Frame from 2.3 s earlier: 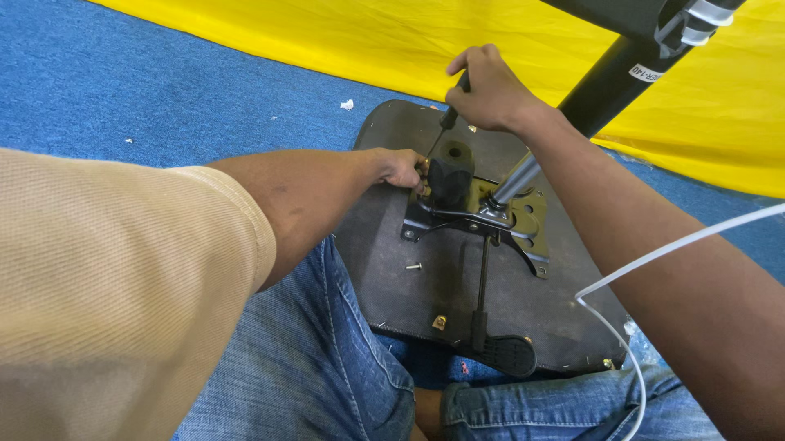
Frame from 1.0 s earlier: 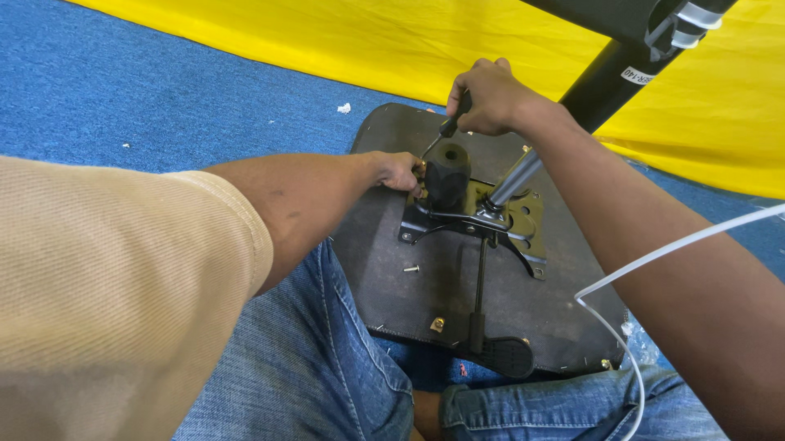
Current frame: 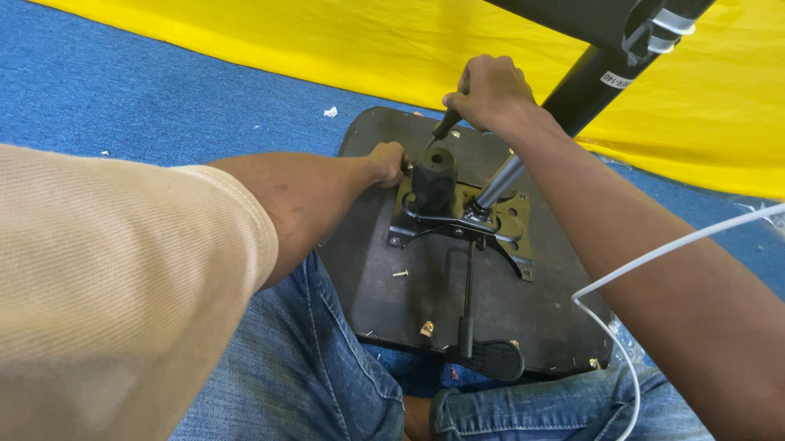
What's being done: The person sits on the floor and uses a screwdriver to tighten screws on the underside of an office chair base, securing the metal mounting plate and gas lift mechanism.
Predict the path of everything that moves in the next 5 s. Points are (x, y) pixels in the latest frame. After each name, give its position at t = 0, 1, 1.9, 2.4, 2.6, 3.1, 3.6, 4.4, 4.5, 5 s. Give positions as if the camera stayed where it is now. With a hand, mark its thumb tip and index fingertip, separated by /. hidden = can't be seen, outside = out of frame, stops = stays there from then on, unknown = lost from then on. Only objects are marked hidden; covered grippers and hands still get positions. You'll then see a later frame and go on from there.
black-handled screwdriver: (448, 120) (430, 124) (435, 130) (440, 135) (440, 133) (435, 130) (440, 131) (429, 130) stops
right hand: (447, 104)/(466, 92) (449, 116)/(434, 106) (444, 128)/(438, 111) (452, 135)/(452, 119) (447, 120)/(469, 131) (443, 123)/(449, 110) (461, 133)/(437, 96) (434, 124)/(454, 100) (432, 124)/(451, 95) (449, 132)/(443, 103)

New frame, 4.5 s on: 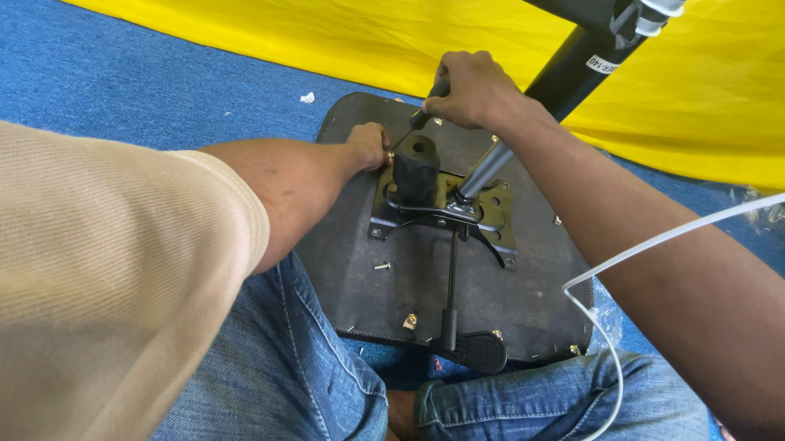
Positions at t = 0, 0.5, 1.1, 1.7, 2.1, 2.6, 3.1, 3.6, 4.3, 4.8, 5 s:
left hand: (390, 162)/(383, 149) (380, 153)/(386, 150) (387, 153)/(386, 147) (390, 152)/(386, 146) (393, 153)/(388, 145) (388, 152)/(383, 148) (389, 154)/(381, 150) (390, 157)/(380, 152) (391, 153)/(389, 148) (390, 152)/(384, 152) (393, 156)/(383, 129)
right hand: (426, 110)/(445, 81) (442, 119)/(436, 89) (457, 102)/(440, 87) (450, 110)/(431, 89) stops

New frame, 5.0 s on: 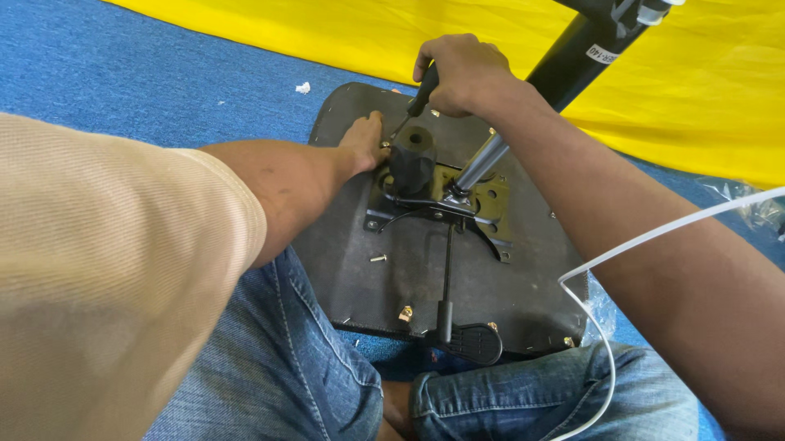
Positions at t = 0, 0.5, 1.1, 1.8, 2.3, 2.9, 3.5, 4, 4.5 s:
black-handled screwdriver: (420, 102) (422, 102) (422, 101) (424, 103) (421, 102) (426, 97) (433, 99) (451, 97) (443, 109)
small silver screw: (385, 145) (386, 145) (387, 144) (385, 144) (386, 144) (389, 138) (393, 152) (426, 211) (427, 226)
left hand: (388, 152)/(377, 124) (388, 149)/(382, 126) (389, 149)/(385, 137) (384, 146)/(387, 139) (387, 144)/(389, 141) (387, 143)/(387, 137) (387, 155)/(385, 146) (419, 203)/(394, 195) (436, 257)/(414, 214)
right hand: (443, 105)/(425, 80) (442, 105)/(427, 80) (445, 107)/(428, 80) (442, 106)/(429, 79) (440, 108)/(430, 77) (451, 96)/(437, 68) (457, 98)/(445, 68) (471, 98)/(464, 69) (460, 108)/(461, 77)

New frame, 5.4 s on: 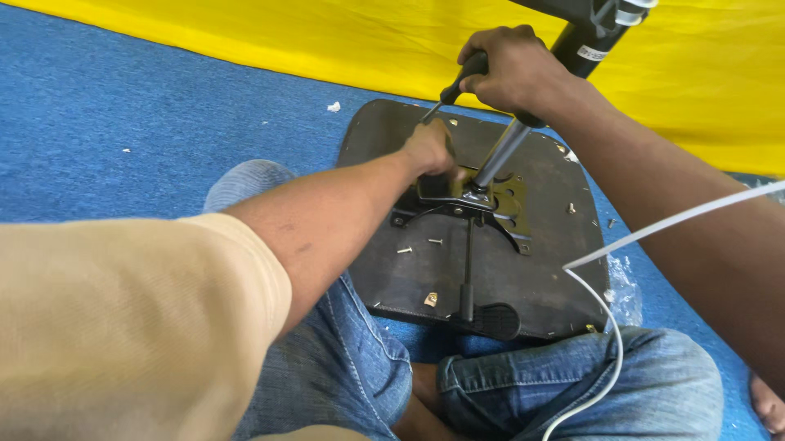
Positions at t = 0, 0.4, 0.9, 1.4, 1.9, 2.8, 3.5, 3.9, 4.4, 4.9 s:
black-handled screwdriver: (453, 91) (446, 85) (452, 83) (454, 90) (460, 81) (441, 66) (457, 66) stops
chair gas lift column with metal mounting plate: (503, 149) (495, 146) (496, 150) (497, 153) (501, 140) (472, 135) (472, 138) stops
left hand: (461, 177)/(437, 131) (425, 195)/(437, 165) (426, 186)/(438, 168) (427, 188)/(441, 168) (532, 169)/(506, 112) (521, 94)/(513, 87) (521, 84)/(513, 86) (522, 94)/(515, 98) stops
right hand: (468, 87)/(467, 60) (464, 84)/(466, 54) (470, 82)/(473, 51) (474, 88)/(473, 54) (487, 83)/(488, 48) (471, 76)/(469, 30) (498, 73)/(509, 48) (497, 85)/(496, 39) (499, 83)/(499, 45) (496, 82)/(495, 40)

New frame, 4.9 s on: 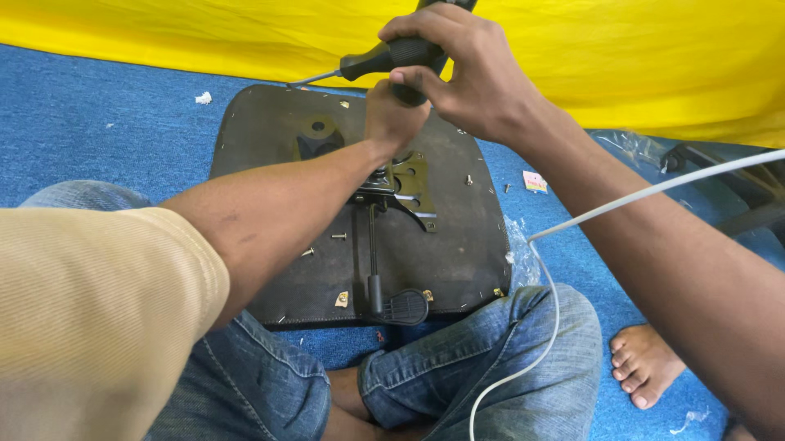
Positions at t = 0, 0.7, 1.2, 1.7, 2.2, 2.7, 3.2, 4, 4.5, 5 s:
black-handled screwdriver: (361, 65) (358, 54) (351, 50) (350, 52) (350, 53) (363, 56) (360, 49) (360, 58) (356, 60) (353, 53)
left hand: (425, 88)/(421, 90) (439, 98)/(431, 81) (438, 98)/(432, 90) (436, 96)/(429, 89) (431, 96)/(430, 91) (435, 96)/(429, 91) (434, 92)/(424, 95) (434, 92)/(429, 92) (435, 93)/(430, 95) (432, 85)/(429, 85)
right hand: (398, 77)/(390, 33) (394, 77)/(391, 33) (391, 72)/(385, 31) (388, 76)/(387, 34) (392, 80)/(386, 36) (410, 83)/(406, 40) (408, 76)/(407, 36) (407, 83)/(404, 45) (404, 85)/(399, 45) (407, 78)/(401, 37)

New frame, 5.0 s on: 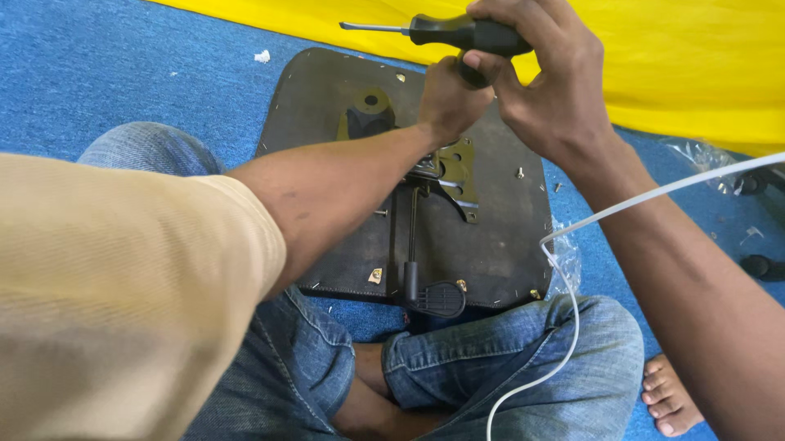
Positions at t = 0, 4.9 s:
black-handled screwdriver: (430, 29) (470, 14)
right hand: (481, 62)/(485, 16) (539, 27)/(554, 15)

